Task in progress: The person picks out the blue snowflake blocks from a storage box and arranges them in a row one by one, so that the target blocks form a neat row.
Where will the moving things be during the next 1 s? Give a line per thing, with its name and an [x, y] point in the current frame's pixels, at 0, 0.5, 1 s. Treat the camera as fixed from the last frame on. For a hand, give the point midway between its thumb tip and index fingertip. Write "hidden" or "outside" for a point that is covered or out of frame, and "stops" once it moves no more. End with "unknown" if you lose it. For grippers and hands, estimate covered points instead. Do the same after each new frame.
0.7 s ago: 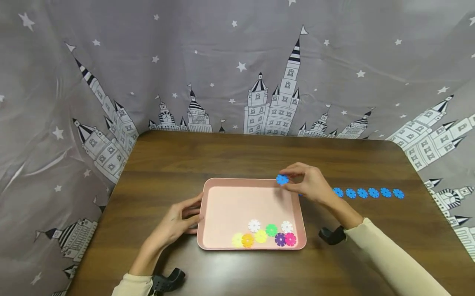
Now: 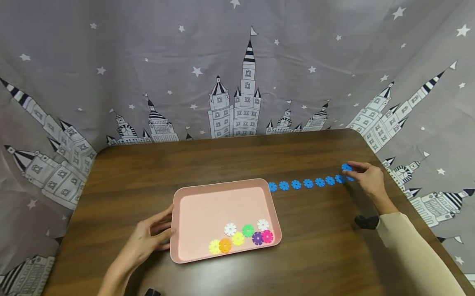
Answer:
blue snowflake block: [347, 168] [373, 174] [372, 174]
right hand: [336, 167] [362, 172] [363, 172]

